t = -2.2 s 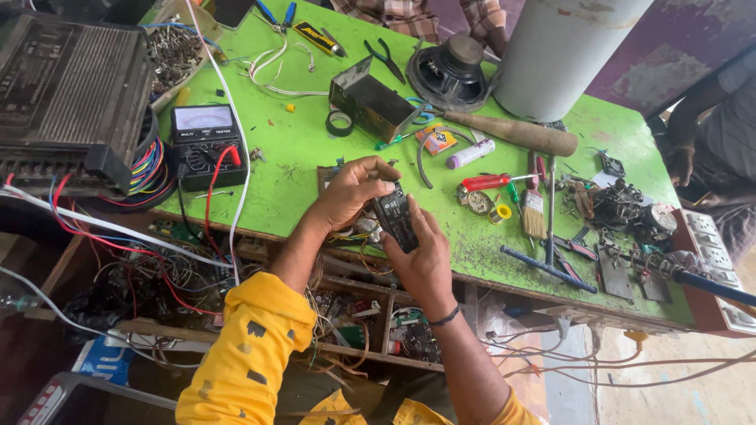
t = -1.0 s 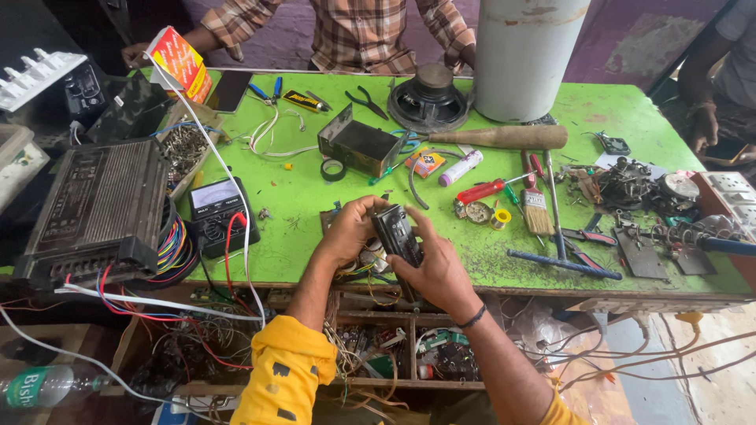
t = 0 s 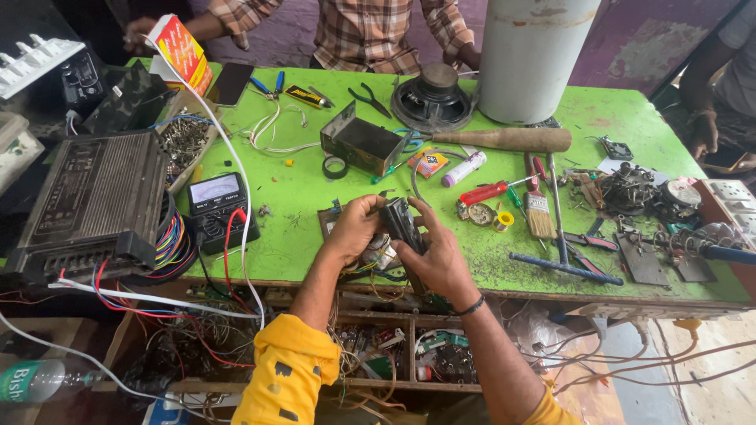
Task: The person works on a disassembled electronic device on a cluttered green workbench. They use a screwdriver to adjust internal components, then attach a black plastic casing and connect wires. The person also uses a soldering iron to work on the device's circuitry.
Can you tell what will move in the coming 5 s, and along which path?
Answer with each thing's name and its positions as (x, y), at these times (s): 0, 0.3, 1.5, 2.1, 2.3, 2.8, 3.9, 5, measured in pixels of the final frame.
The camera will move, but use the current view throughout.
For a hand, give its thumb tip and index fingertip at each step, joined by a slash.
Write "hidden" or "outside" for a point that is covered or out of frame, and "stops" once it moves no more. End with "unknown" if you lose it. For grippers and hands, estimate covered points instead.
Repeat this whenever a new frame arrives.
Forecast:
black plastic stereo faceplate: (404, 233) (404, 232) (405, 230) (409, 230) (408, 229) (428, 236) (441, 217) (451, 224)
left hand: (390, 212)/(395, 209) (390, 213)/(395, 208) (389, 211)/(395, 207) (393, 210)/(400, 209) (392, 208)/(402, 209) (394, 200)/(400, 200) (423, 220)/(421, 209) (430, 219)/(427, 208)
right hand: (396, 246)/(412, 196) (394, 247)/(412, 196) (398, 242)/(411, 204) (397, 240)/(420, 197) (397, 239)/(420, 196) (431, 226)/(424, 207) (450, 216)/(439, 193) (462, 216)/(446, 199)

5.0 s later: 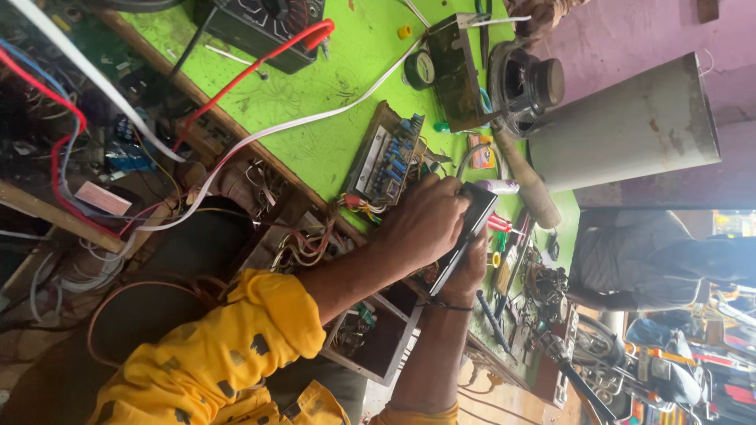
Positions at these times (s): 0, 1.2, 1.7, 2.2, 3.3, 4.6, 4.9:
black plastic stereo faceplate: (465, 234) (417, 219) (416, 212) (381, 210) stops
left hand: (459, 217)/(462, 203) (438, 177)/(434, 178) (454, 173)/(446, 177) (428, 175)/(415, 182) (422, 175)/(416, 183) (427, 169)/(419, 179) (422, 168)/(412, 178)
right hand: (483, 238)/(469, 201) (450, 198)/(460, 189) (445, 194)/(452, 180) (426, 197)/(423, 189) (393, 77)/(390, 72) (420, 199)/(432, 182) (418, 193)/(435, 175)

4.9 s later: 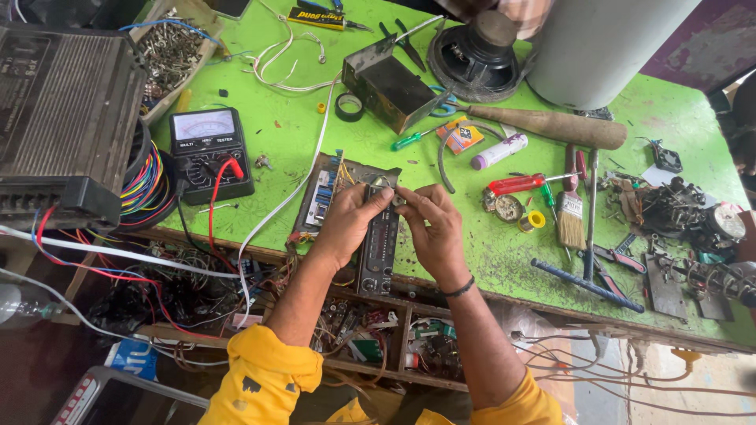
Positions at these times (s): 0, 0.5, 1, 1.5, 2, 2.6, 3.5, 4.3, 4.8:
left hand: (387, 189)/(395, 199) (390, 194)/(393, 201) (398, 199)/(394, 200) (396, 204)/(393, 206) (380, 198)/(384, 204) (376, 194)/(379, 201) (391, 190)/(394, 202) (396, 192)/(395, 208) (400, 191)/(392, 207)
right hand: (399, 208)/(400, 187) (400, 209)/(400, 194) (402, 212)/(405, 198) (408, 215)/(417, 203) (477, 235)/(485, 223) (544, 274)/(551, 267) (467, 352)/(465, 347) (443, 349)/(432, 343) (443, 355)/(438, 345)

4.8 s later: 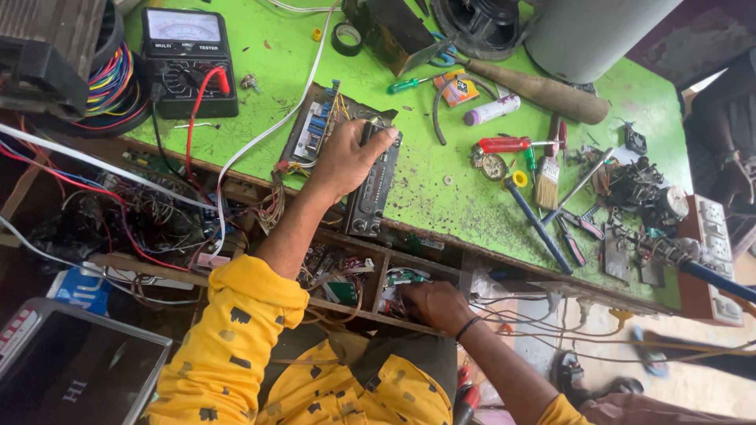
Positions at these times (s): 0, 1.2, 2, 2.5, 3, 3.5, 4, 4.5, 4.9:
right hand: (410, 306)/(406, 297) (417, 298)/(424, 293) (459, 171)/(458, 169) (403, 149)/(404, 142) (404, 148)/(405, 139) (401, 150)/(410, 142) (398, 162)/(407, 143) (402, 149)/(407, 142) (409, 155)/(411, 144)

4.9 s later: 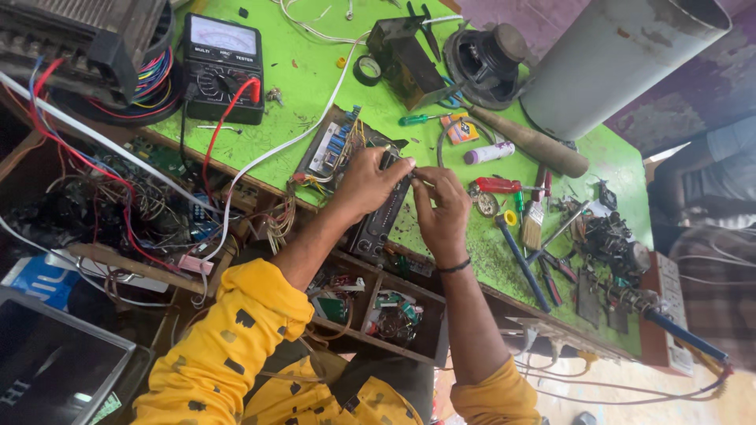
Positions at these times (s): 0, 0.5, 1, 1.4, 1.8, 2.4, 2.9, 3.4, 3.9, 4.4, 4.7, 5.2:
T-handle socket wrench with blue grip: (553, 236) (553, 236) (553, 236) (553, 236) (553, 236) (553, 236) (553, 236) (553, 236) (553, 236) (551, 241) (554, 239) (621, 283)
left hand: (411, 161)/(400, 171) (409, 161)/(403, 167) (411, 162)/(402, 166) (414, 160)/(386, 147) (408, 161)/(387, 158) (408, 163)/(389, 178) (407, 163)/(396, 172) (407, 164)/(382, 179) (402, 170)/(400, 174) (406, 176)/(395, 177) (406, 191)/(403, 173) (409, 195)/(397, 160)
right hand: (414, 183)/(417, 174) (410, 188)/(416, 176) (407, 189)/(417, 172) (413, 183)/(416, 176) (403, 177)/(410, 181) (408, 175)/(413, 181) (410, 188)/(413, 177) (409, 179)/(412, 180) (403, 196)/(410, 173) (520, 273)/(543, 252) (527, 267)/(542, 248) (665, 336)/(654, 317)

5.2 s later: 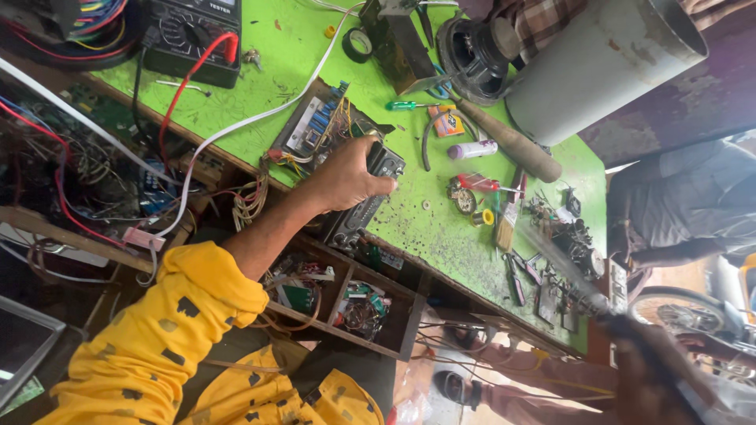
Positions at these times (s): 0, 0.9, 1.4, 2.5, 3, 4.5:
T-handle socket wrench with blue grip: (585, 289) (520, 259) (523, 260) (530, 253) (535, 242) (525, 253)
left hand: (390, 185)/(379, 146) (395, 185)/(378, 140) (397, 185)/(377, 139) (399, 183)/(388, 149) (398, 184)/(385, 151) (398, 185)/(388, 165)
right hand: (621, 342)/(612, 324) (595, 338)/(592, 310) (588, 355)/(592, 312) (635, 305)/(618, 293) (674, 310)/(716, 288) (609, 312)/(607, 298)

